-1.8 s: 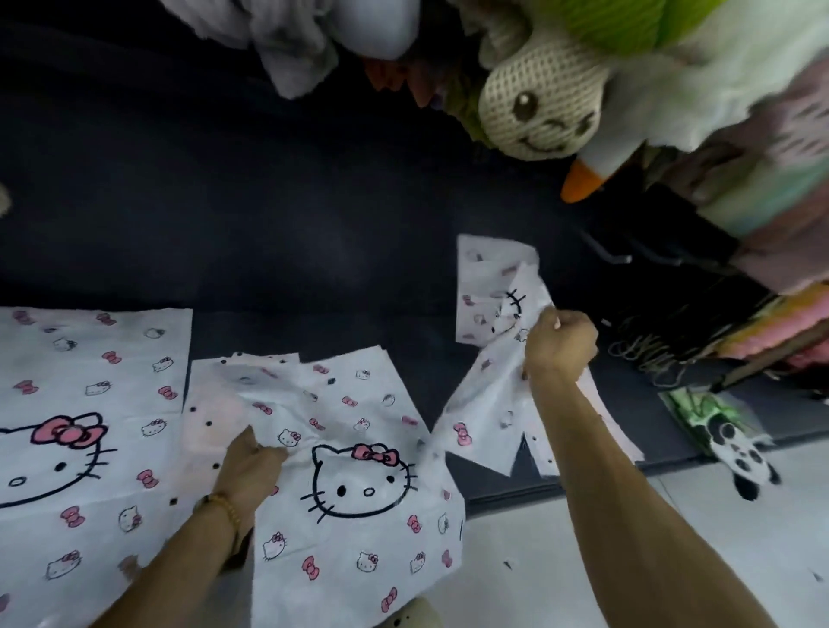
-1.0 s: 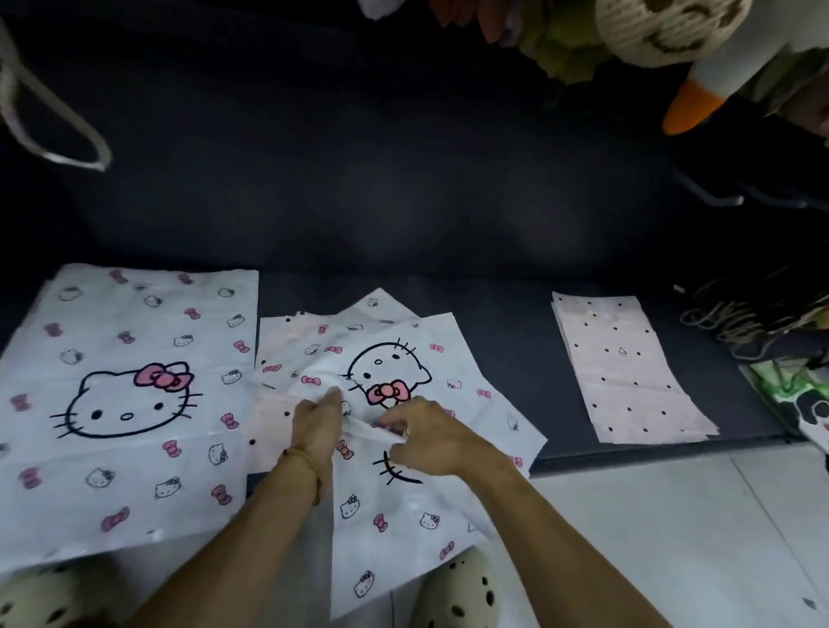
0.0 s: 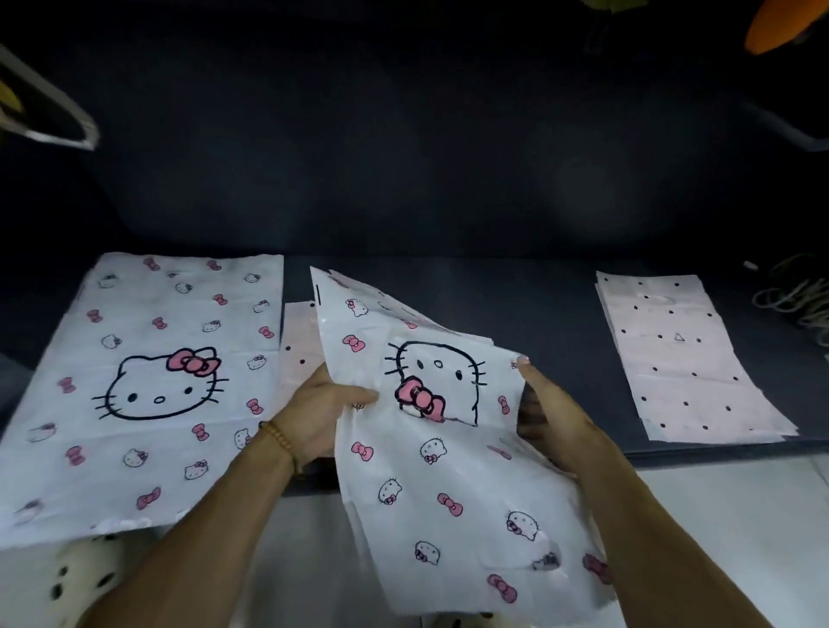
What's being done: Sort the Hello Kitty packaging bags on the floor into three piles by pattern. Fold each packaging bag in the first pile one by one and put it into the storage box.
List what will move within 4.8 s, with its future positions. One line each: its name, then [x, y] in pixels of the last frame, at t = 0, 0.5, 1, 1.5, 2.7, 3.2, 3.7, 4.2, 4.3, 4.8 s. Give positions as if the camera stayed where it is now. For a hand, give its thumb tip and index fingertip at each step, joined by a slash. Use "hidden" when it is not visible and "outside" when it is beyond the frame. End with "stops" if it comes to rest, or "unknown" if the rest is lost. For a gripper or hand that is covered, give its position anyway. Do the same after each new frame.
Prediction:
white Hello Kitty bag: [447, 460] [333, 440] [151, 407] stops
pink polka-dot bag: [301, 343] [301, 343] [301, 343] [301, 343] [301, 343] [470, 339] [389, 357] [358, 411] stops
left hand: [378, 399]/[384, 367] [212, 385]/[225, 356] [70, 381]/[60, 344] [197, 438]/[185, 391] [403, 413]/[395, 365] [448, 400]/[436, 356] [364, 397]/[364, 347] [334, 420]/[331, 431] [337, 424]/[326, 431] [329, 410]/[311, 425]
right hand: [512, 362]/[499, 396] [398, 367]/[400, 346] [244, 343]/[250, 330] [271, 396]/[282, 357] [458, 409]/[458, 381] [528, 360]/[523, 362] [423, 402]/[414, 393] [413, 419]/[412, 425] [413, 413]/[422, 431] [415, 398]/[422, 405]

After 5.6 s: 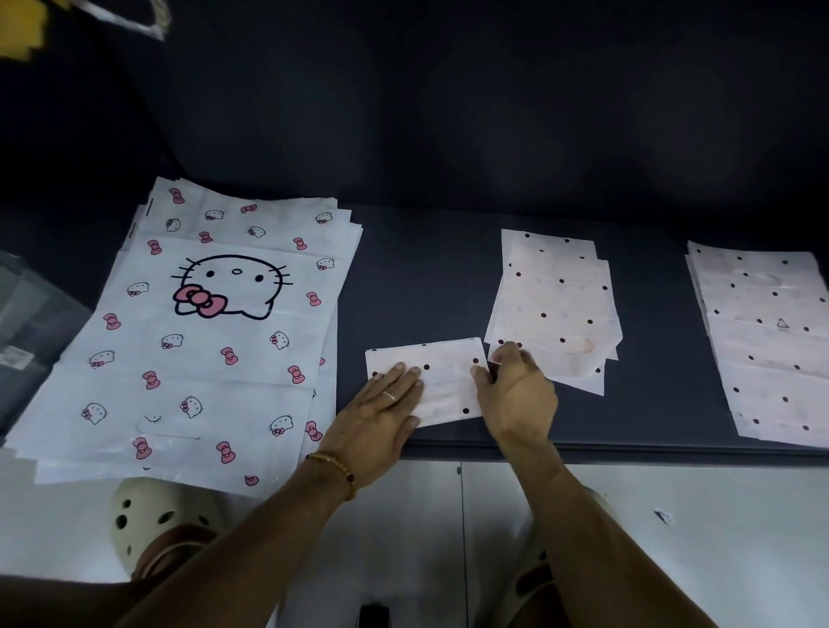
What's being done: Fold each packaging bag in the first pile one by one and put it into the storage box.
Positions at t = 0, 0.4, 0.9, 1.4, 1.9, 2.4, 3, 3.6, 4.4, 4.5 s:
pink polka-dot bag: [427, 381] [428, 381] [429, 383] [428, 382] [429, 378] [432, 385] [429, 383] [433, 386] [426, 405] [429, 402]
left hand: [415, 413]/[422, 374] [416, 429]/[416, 373] [416, 425]/[421, 370] [418, 423]/[431, 399] [421, 420]/[427, 397] [385, 377]/[385, 374] [385, 360]/[366, 356] [379, 400]/[393, 374] [382, 463]/[394, 437] [388, 447]/[397, 432]
right hand: [481, 367]/[495, 366] [451, 408]/[452, 380] [479, 423]/[468, 407] [479, 424]/[468, 412] [468, 400]/[468, 392] [474, 387]/[477, 385] [473, 371]/[487, 383] [403, 418]/[416, 369] [463, 441]/[451, 411] [460, 446]/[448, 414]

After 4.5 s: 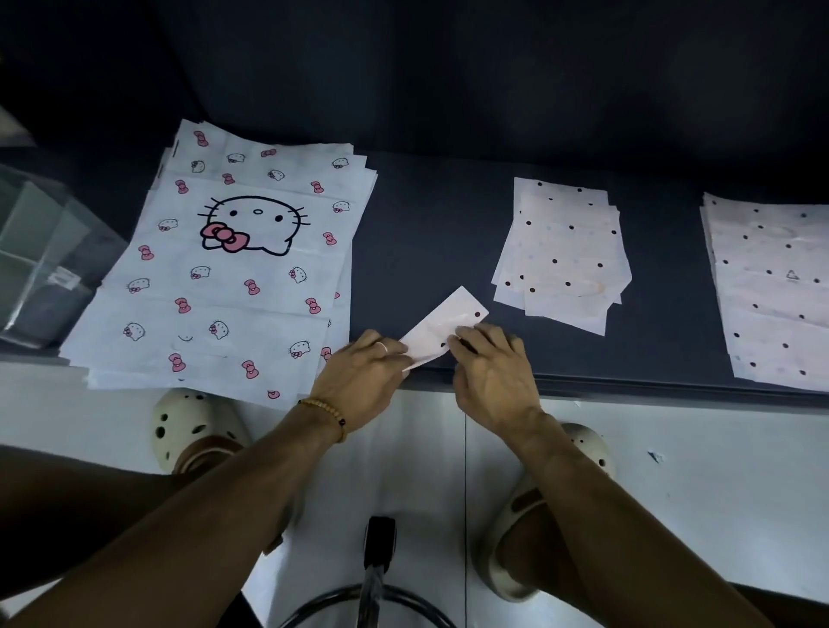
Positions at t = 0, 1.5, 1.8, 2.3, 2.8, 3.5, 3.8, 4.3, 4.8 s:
pink polka-dot bag: [437, 331] [448, 332] [445, 333] [444, 335] [447, 335] [146, 277] [24, 295] [16, 291] [77, 217]
clear divided storage box: [45, 259] [45, 259] [45, 259] [45, 259] [45, 259] [45, 259] [45, 259] [69, 240] [47, 244]
left hand: [398, 371]/[406, 359] [429, 333]/[428, 325] [431, 339]/[426, 331] [420, 332]/[435, 305] [441, 316]/[440, 308] [109, 280]/[95, 276] outside outside outside
right hand: [464, 374]/[454, 346] [477, 310]/[475, 306] [455, 363]/[464, 330] [456, 365]/[465, 327] [456, 361]/[466, 321] [157, 255]/[174, 276] [24, 271]/[31, 289] [18, 285]/[5, 284] [89, 218]/[76, 189]

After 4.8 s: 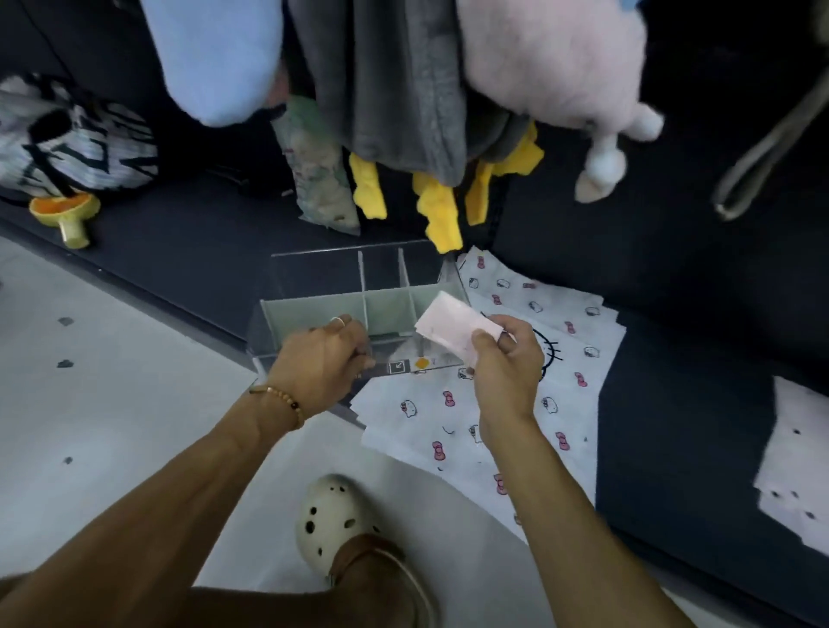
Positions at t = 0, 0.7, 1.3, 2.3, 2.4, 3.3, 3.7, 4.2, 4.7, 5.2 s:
pink polka-dot bag: [457, 328] [603, 359] [565, 368] [562, 376] stops
pink polka-dot bag: [803, 466] [803, 466] [803, 466] [803, 466] [803, 466] outside [740, 486] [690, 514] [677, 508] [666, 507]
clear divided storage box: [363, 313] [517, 335] [517, 345] [517, 343] [515, 343] [491, 333] stops
left hand: [370, 352]/[359, 348] [545, 407]/[547, 401] [532, 404]/[528, 402] [549, 391]/[551, 390] [578, 393]/[589, 390] outside [759, 510]/[754, 507] [696, 500]/[673, 518] [650, 491]/[647, 496] [640, 478]/[621, 477]
right hand: [478, 336]/[487, 317] [632, 379]/[631, 357] [564, 370]/[576, 369] [640, 382]/[627, 379] [694, 399]/[686, 395] outside [797, 583]/[812, 516] [768, 557]/[756, 557] [757, 550]/[763, 566] [745, 541]/[767, 562]

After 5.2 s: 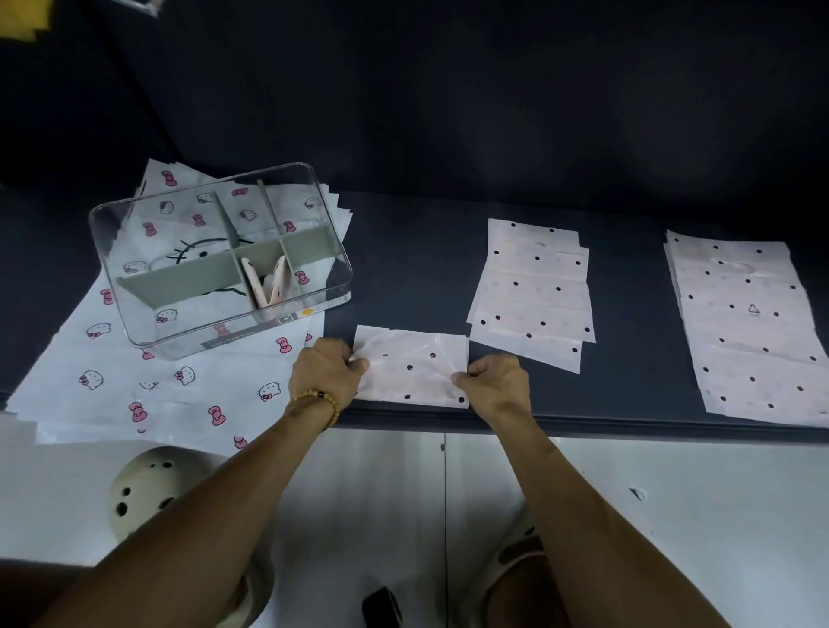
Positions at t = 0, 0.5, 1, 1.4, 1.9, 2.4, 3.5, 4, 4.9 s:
left hand: [363, 354]/[350, 360] [382, 383]/[391, 345] [385, 385]/[394, 344] [384, 385]/[392, 343] [386, 385]/[389, 362] [380, 363]/[387, 350] [361, 374]/[369, 351] [362, 370]/[372, 343] [396, 398]/[402, 389]
right hand: [454, 371]/[463, 382] [456, 376]/[468, 375] [460, 374]/[465, 369] [407, 387]/[423, 347] [443, 412]/[446, 401] [447, 380]/[445, 370] [462, 358]/[465, 345] [413, 397]/[431, 352] [414, 415]/[407, 400]

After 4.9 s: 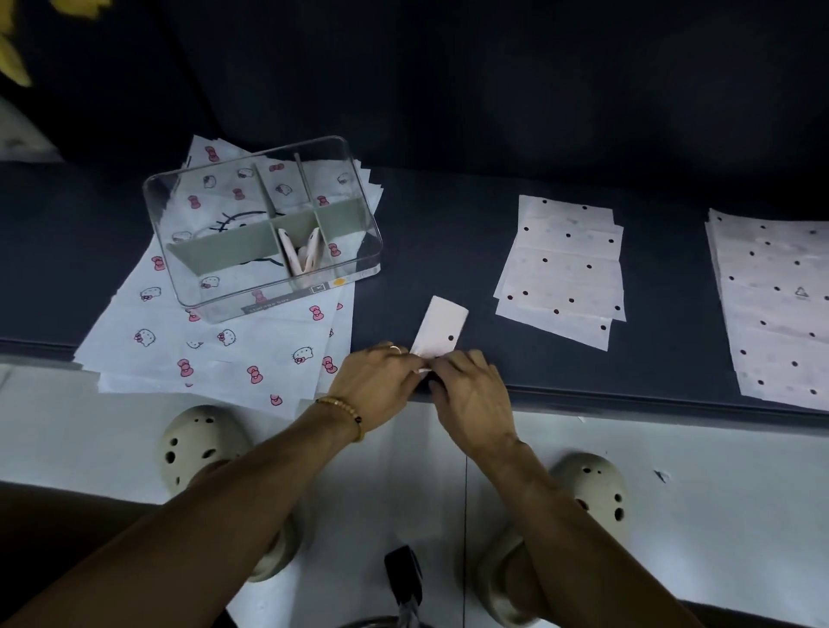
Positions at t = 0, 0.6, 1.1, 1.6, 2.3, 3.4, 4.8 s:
pink polka-dot bag: [301, 251] [301, 251] [301, 251] [301, 251] [301, 251] [305, 242] [284, 242]
pink polka-dot bag: [437, 333] [430, 338] [437, 337] [449, 348] [431, 340] [349, 244] [305, 238]
left hand: [423, 365]/[429, 358] [419, 334]/[412, 335] [420, 341]/[419, 332] [440, 355]/[452, 322] [411, 317]/[420, 294] [330, 284]/[316, 266] [386, 250]/[395, 235]
right hand: [439, 383]/[433, 369] [442, 337]/[446, 344] [467, 318]/[468, 309] [441, 370]/[458, 332] [441, 371]/[460, 335] [382, 247]/[367, 246] [512, 239]/[500, 239]

